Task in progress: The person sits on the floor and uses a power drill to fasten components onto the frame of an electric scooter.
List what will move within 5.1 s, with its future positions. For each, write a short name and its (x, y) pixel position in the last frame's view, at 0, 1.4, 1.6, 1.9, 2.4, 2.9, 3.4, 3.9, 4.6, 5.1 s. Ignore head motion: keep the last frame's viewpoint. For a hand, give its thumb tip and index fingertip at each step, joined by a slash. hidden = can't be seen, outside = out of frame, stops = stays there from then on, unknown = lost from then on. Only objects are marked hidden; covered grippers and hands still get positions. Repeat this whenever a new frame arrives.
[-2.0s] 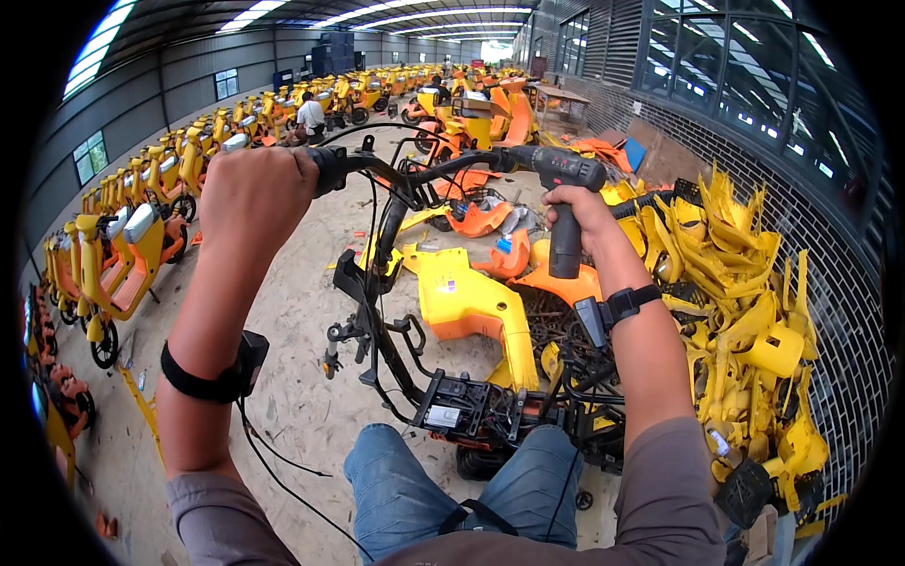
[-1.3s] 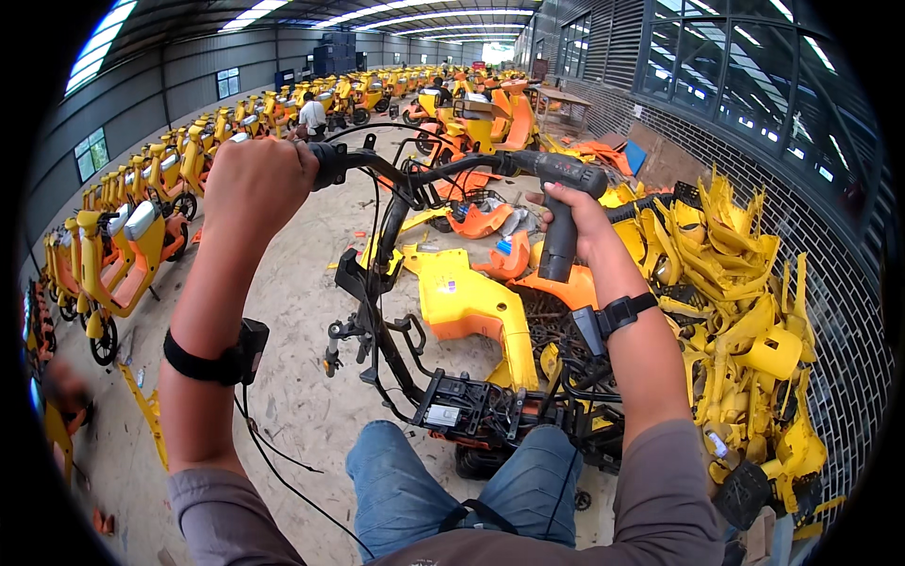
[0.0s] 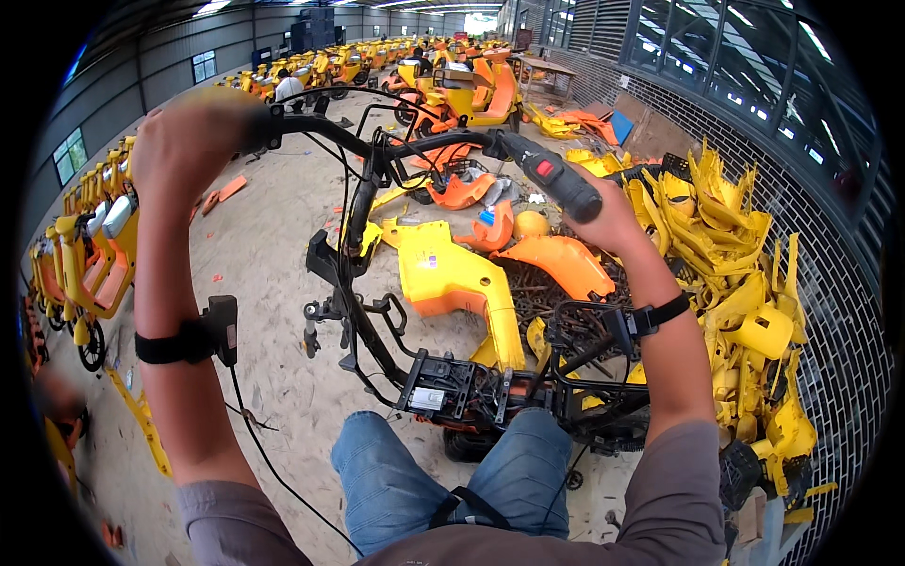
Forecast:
black cordless power drill: (554, 177) (560, 172) (550, 193) (533, 195) (527, 164) (543, 175) (550, 194) (554, 182) (536, 204) (546, 212)
right hand: (564, 212)/(562, 165) (557, 207)/(552, 177) (551, 216)/(553, 175) (547, 221)/(546, 177) (556, 189)/(542, 156) (564, 210)/(556, 163) (552, 222)/(552, 193) (553, 205)/(556, 191) (530, 237)/(534, 201) (530, 236)/(525, 234)

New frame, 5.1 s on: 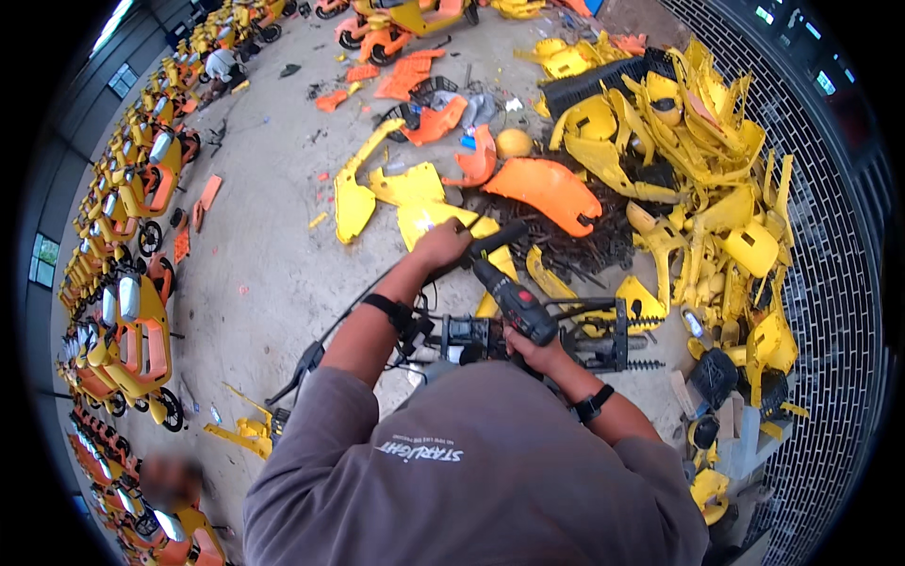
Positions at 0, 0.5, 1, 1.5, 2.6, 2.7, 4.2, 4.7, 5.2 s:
black cordless power drill: (518, 301) (516, 296) (518, 296) (505, 309) (514, 311) (514, 311) (522, 296) (523, 291) (518, 282)
left hand: (468, 236)/(459, 231) (470, 235)/(460, 230) (471, 234)/(459, 229) (468, 225)/(465, 210) (520, 310)/(518, 288) (523, 311)/(519, 289) (531, 274)/(517, 276) (537, 253)/(520, 269) (506, 173)/(513, 178)
right hand: (507, 333)/(504, 326) (506, 332)/(504, 323) (506, 331)/(508, 327) (501, 339)/(507, 305) (504, 336)/(508, 300) (504, 336)/(509, 300) (499, 311)/(499, 317) (504, 310)/(496, 304) (507, 313)/(498, 298)

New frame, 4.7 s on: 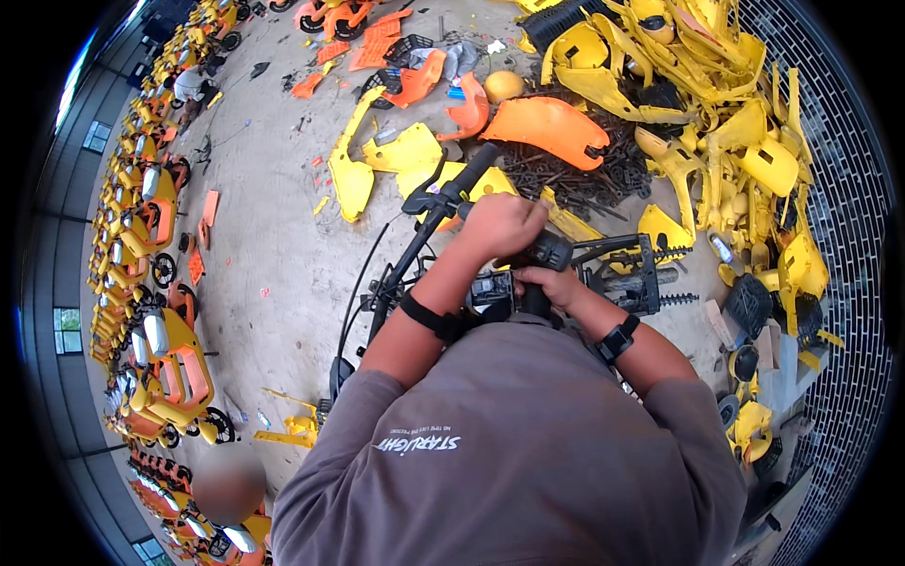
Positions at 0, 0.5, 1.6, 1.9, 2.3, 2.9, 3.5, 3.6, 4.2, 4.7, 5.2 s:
black cordless power drill: (534, 248) (529, 238) (522, 241) (521, 240) (530, 241) (507, 222) (515, 275) stops
left hand: (543, 204)/(528, 224) (484, 123)/(494, 126) (494, 232)/(494, 222) (494, 232)/(496, 218) (515, 267)/(521, 226) (551, 288)/(534, 247) (516, 344)/(523, 302) (519, 344)/(519, 299) (541, 314)/(510, 292) (534, 318)/(508, 301) (538, 304)/(512, 295)
right hand: (518, 273)/(508, 266) (521, 275)/(509, 259) (525, 273)/(521, 239) (522, 273)/(518, 240) (520, 270)/(518, 242) (510, 255)/(507, 241) (504, 239)/(512, 204) (509, 204)/(515, 179) (473, 196)/(486, 199) (478, 198)/(488, 197) (475, 215)/(479, 187)

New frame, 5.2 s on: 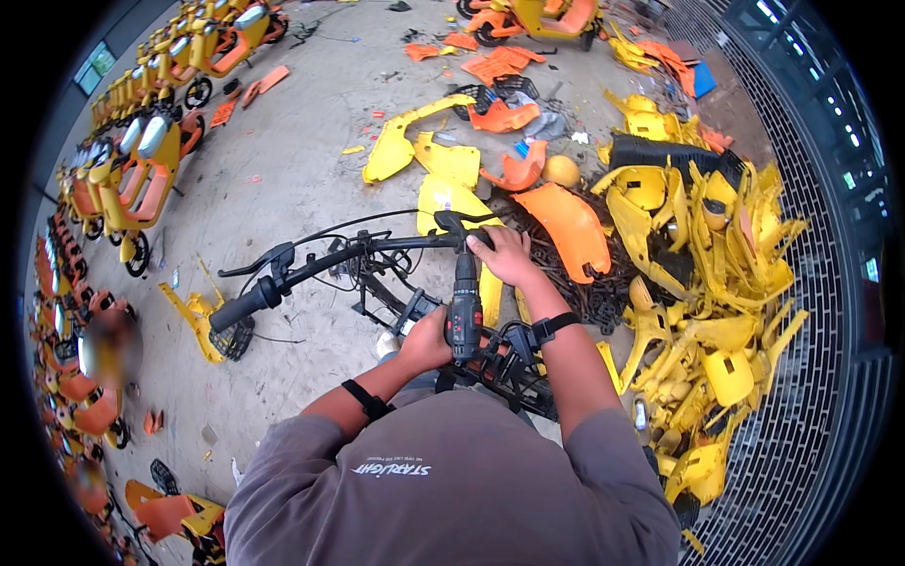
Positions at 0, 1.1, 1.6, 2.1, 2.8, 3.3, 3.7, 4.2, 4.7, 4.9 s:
black cordless power drill: (465, 311) (477, 305) (471, 303) (477, 302) (481, 298) (464, 342) (511, 368) (554, 399) (543, 402) (543, 395)
left hand: (466, 342)/(452, 322) (485, 341)/(463, 316) (454, 332)/(449, 309) (464, 325)/(457, 307) (481, 330)/(468, 300) (457, 371)/(454, 338) (469, 370)/(497, 342) (533, 425)/(554, 388) (515, 436)/(536, 413) (507, 427)/(531, 401)
right hand: (470, 242)/(487, 226) (455, 290)/(469, 275) (454, 281)/(465, 275) (461, 277)/(479, 265) (456, 253)/(465, 260) (476, 280)/(466, 291) (583, 302)/(551, 301) (633, 366)/(611, 359) (558, 438)/(557, 396) (568, 429)/(567, 391)

